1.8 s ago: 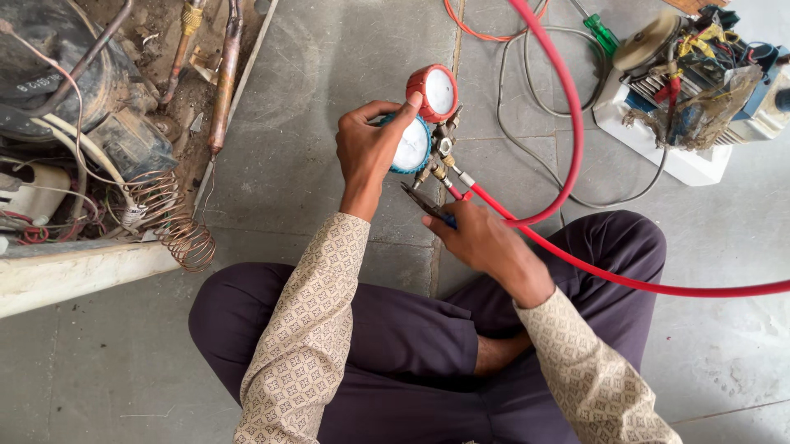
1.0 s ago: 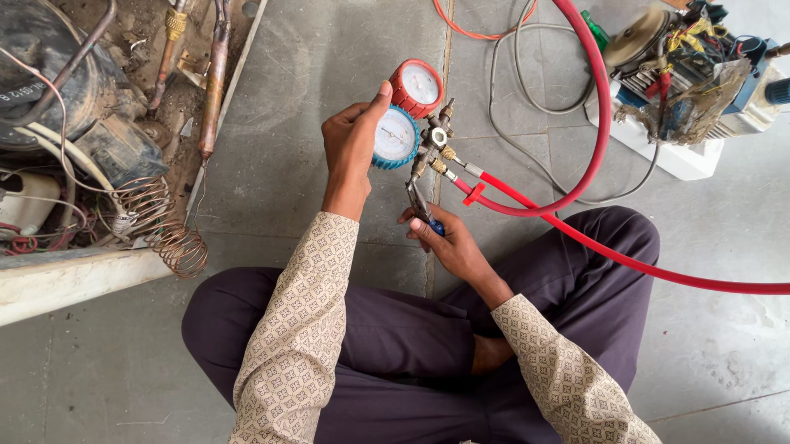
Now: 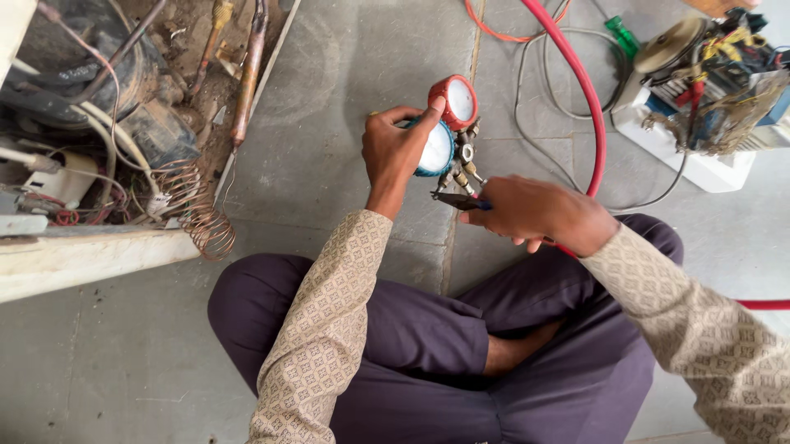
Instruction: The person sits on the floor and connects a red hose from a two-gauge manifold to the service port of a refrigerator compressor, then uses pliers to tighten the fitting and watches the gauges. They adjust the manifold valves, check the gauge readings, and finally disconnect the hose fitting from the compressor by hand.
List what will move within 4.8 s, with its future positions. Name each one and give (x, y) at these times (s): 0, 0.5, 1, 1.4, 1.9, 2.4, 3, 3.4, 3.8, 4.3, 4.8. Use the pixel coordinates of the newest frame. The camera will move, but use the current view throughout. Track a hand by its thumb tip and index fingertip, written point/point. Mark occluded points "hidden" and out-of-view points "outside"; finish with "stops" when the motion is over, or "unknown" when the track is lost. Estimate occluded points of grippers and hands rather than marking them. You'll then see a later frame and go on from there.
two-gauge manifold with red hoses: (449, 133) (445, 123) (446, 121) (447, 121) (449, 123) (449, 124) (442, 119) (446, 123) (444, 123) (438, 130) (434, 131)
pliers with red and blue handles: (467, 202) (452, 220) (451, 212) (450, 214) (448, 213) (450, 213) (456, 205) (453, 203) (448, 206) (444, 210) (448, 200)
left hand: (441, 99)/(425, 120) (420, 85)/(421, 114) (419, 83)/(421, 116) (417, 83)/(412, 125) (422, 84)/(415, 128) (427, 86)/(427, 113) (422, 82)/(420, 107) (427, 87)/(429, 116) (424, 86)/(425, 117) (422, 91)/(421, 121) (432, 97)/(417, 117)
right hand: (459, 220)/(503, 232) (442, 230)/(433, 230) (441, 225)/(433, 223) (436, 222)/(439, 234) (435, 220)/(436, 234) (440, 222)/(450, 236) (444, 213)/(448, 227) (442, 210)/(433, 213) (439, 212)/(430, 217) (425, 228)/(438, 235) (437, 211)/(465, 229)

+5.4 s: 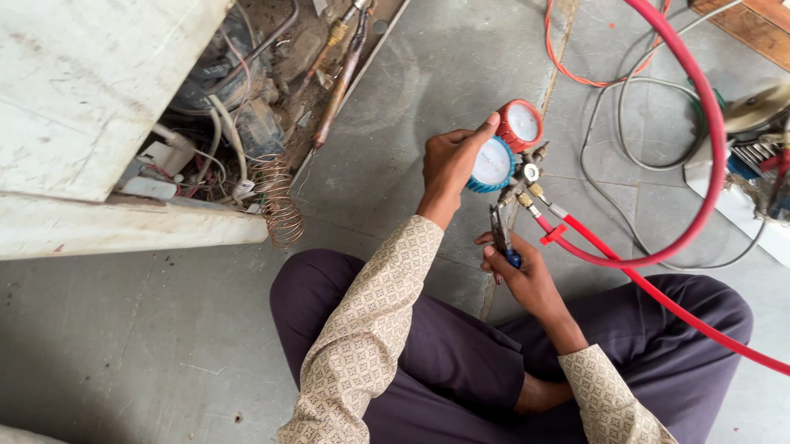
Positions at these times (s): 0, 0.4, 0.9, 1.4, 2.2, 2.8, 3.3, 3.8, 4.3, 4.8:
two-gauge manifold with red hoses: (511, 157) (511, 157) (511, 156) (506, 157) (488, 165) stops
pliers with red and blue handles: (502, 238) (501, 233) (505, 238) (507, 238) (502, 272) (497, 276) (484, 249) stops
left hand: (496, 117)/(491, 145) (495, 119)/(488, 155) (491, 117)/(481, 154) (491, 120)/(484, 149) (471, 145)/(455, 151) (353, 92)/(325, 43) (344, 97)/(327, 53) (346, 98)/(311, 50) (346, 91)/(313, 50) (338, 94)/(311, 52)
right hand: (487, 248)/(479, 242) (487, 241)/(474, 233) (487, 245)/(475, 237) (493, 246)/(493, 261) (484, 282)/(488, 255) (478, 281)/(486, 254) (440, 243)/(434, 227) (356, 60)/(350, 55) (349, 70)/(337, 64) (343, 73)/(336, 72)

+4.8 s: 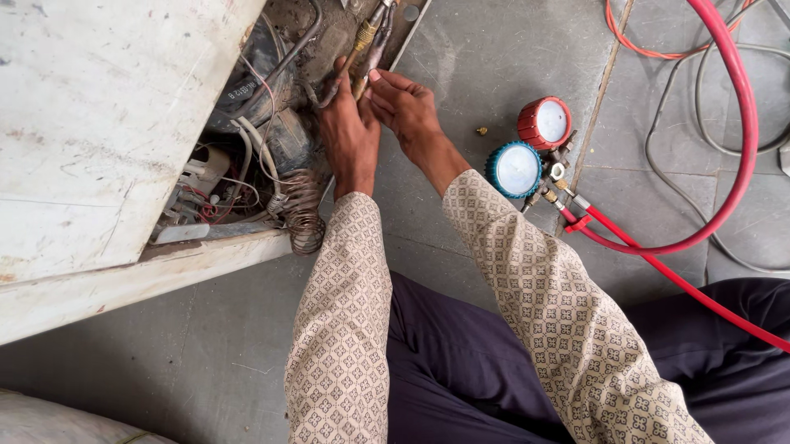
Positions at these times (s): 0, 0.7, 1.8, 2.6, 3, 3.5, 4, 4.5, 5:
off-white power cord with taped splice: outside outside outside outside outside outside outside (455, 50) (445, 62)
left hand: (369, 90)/(339, 48) (367, 97)/(343, 54) (369, 89)/(346, 50) (378, 88)/(353, 64) (388, 86)/(353, 61) (388, 87)/(350, 59) (419, 90)/(351, 47) (472, 53)/(464, 57) (444, 55)/(448, 52)
right hand: (373, 67)/(366, 65) (367, 65)/(366, 88) (368, 60)/(372, 91) outside outside outside outside/(503, 40) (467, 80)/(469, 90) (455, 95)/(460, 88)

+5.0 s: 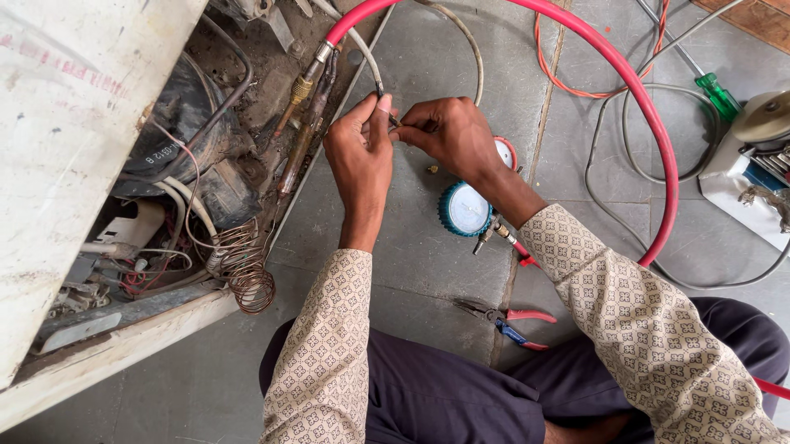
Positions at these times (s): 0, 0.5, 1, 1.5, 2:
left hand: (386, 101)/(390, 97) (386, 93)/(384, 95) (379, 89)/(385, 86) (400, 112)/(388, 94) (391, 118)/(393, 97)

